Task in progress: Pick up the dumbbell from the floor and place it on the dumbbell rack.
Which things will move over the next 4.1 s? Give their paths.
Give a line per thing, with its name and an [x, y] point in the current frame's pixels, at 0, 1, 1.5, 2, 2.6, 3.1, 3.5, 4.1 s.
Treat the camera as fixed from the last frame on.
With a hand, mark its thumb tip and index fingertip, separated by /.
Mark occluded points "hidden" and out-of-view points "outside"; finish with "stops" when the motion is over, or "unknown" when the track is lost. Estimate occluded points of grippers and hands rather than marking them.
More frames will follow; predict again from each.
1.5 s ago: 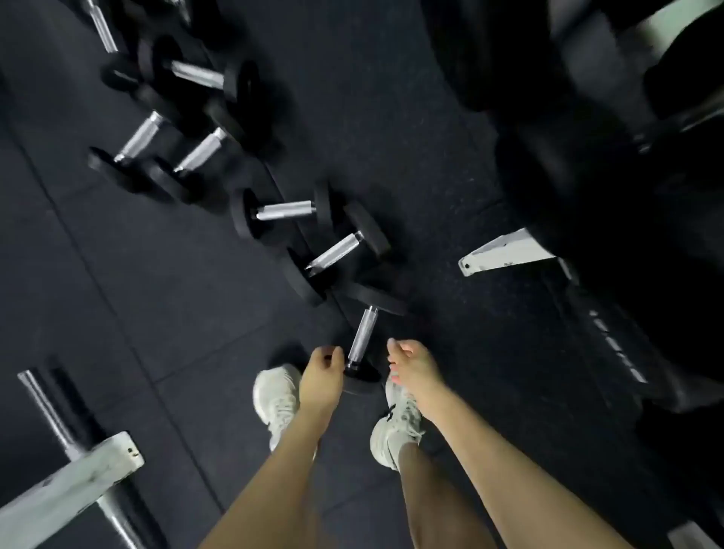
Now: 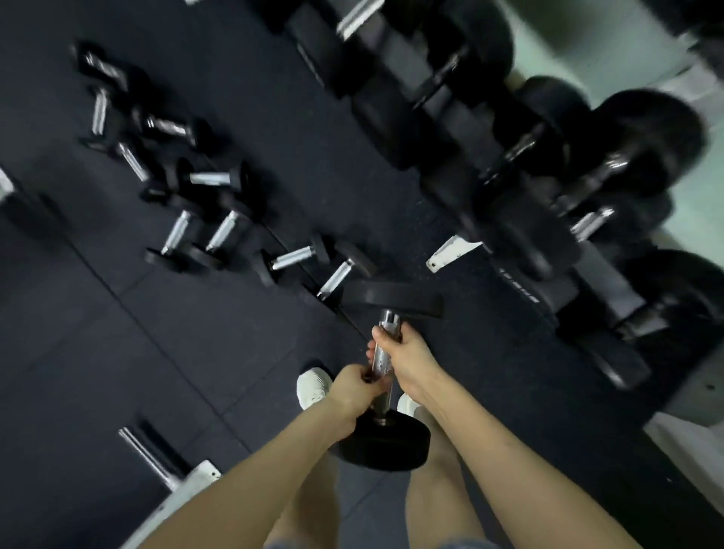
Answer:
large black dumbbell with chrome handle: [385, 368] outside outside outside outside outside stops
left hand: [392, 379]/[391, 385] outside outside outside outside outside [376, 150]/[382, 145] [279, 270]/[276, 283]
right hand: [372, 330]/[376, 332] outside outside outside outside outside [511, 188]/[510, 182] [352, 279]/[347, 291]

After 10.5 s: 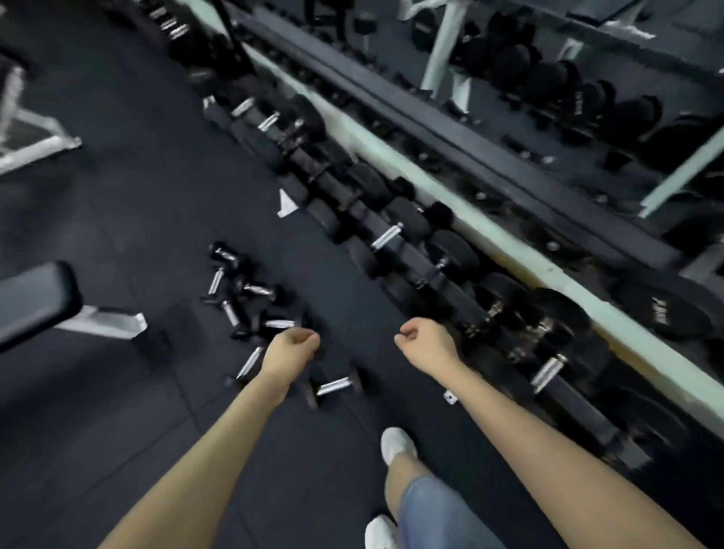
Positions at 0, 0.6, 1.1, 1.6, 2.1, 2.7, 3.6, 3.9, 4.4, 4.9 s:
small black dumbbell with chrome handle: [334, 386] [334, 386] [334, 386] [335, 386] [332, 381] [325, 326] [470, 203] [503, 193] [560, 196] [588, 214]
left hand: [317, 342]/[321, 344] [258, 343]/[255, 343] [312, 367]/[309, 366] [328, 390]/[326, 382] [325, 387]/[328, 379] [317, 334]/[326, 330] [461, 211]/[462, 208] [496, 200]/[495, 199] [557, 201]/[553, 197] [588, 222]/[583, 218]
right hand: [396, 336]/[400, 332] [319, 355]/[324, 360] [332, 377]/[336, 386] [338, 377]/[337, 383] [337, 372]/[336, 373] [341, 308]/[337, 312] [484, 176]/[485, 182] [512, 172]/[514, 177] [567, 179]/[568, 186] [591, 194]/[595, 200]

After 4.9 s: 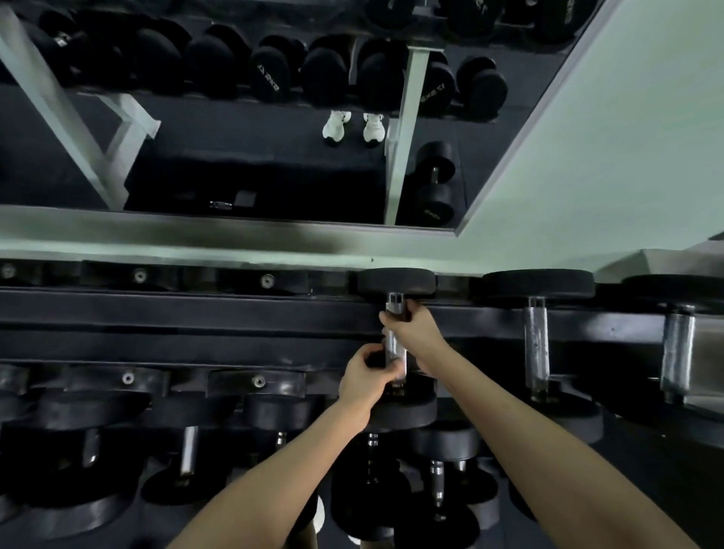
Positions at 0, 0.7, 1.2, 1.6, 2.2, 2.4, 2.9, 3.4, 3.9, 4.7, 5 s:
left hand: [404, 362]/[392, 347] [401, 361]/[391, 355] [290, 426]/[291, 430] outside outside outside outside outside outside outside outside
right hand: [379, 313]/[385, 305] [376, 313]/[383, 310] [360, 379]/[370, 361] outside outside outside outside outside outside outside outside/[150, 535]

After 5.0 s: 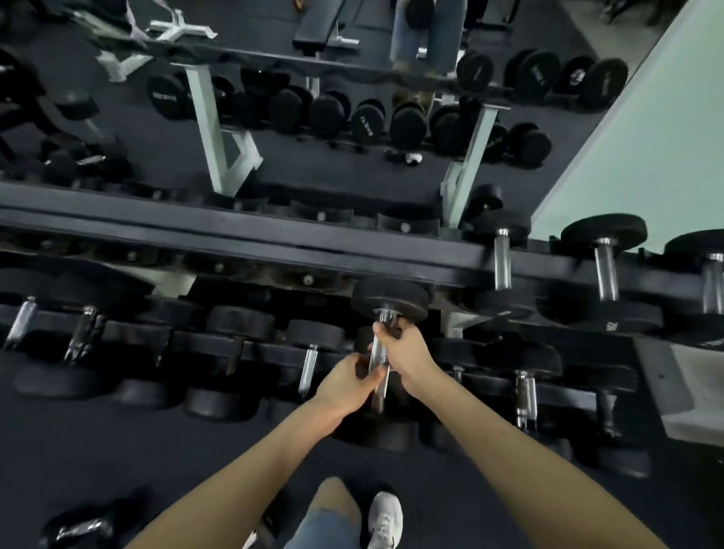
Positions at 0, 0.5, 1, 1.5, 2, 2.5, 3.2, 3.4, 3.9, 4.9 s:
small black dumbbell with chrome handle: [381, 360] [390, 259] [412, 247] stops
left hand: [386, 363]/[379, 373] [394, 257]/[384, 264] [417, 243]/[407, 252] [411, 251]/[401, 259] [338, 273]/[342, 274] [232, 460]/[240, 469] outside outside outside outside
right hand: [373, 324]/[377, 323] [390, 234]/[390, 238] [409, 224]/[410, 222] [405, 230]/[411, 235] [384, 249]/[390, 247] [288, 436]/[295, 414] outside outside outside outside

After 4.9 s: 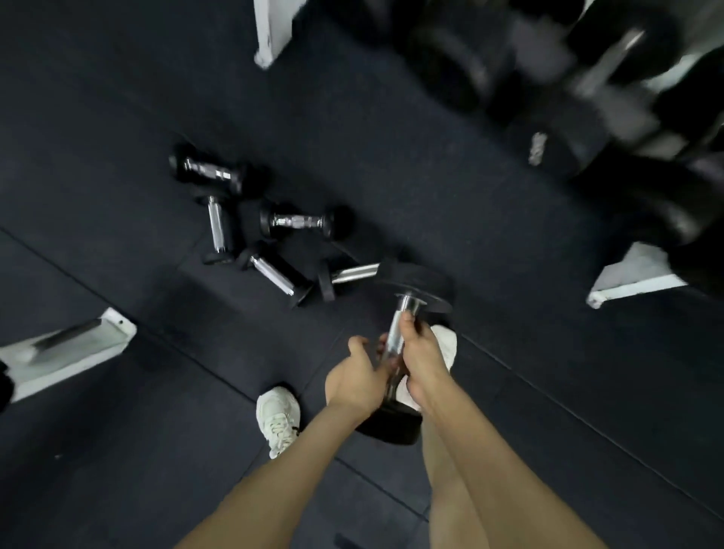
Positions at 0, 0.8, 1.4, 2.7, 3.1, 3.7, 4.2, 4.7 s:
small black dumbbell with chrome handle: [398, 345] hidden outside outside outside outside outside hidden

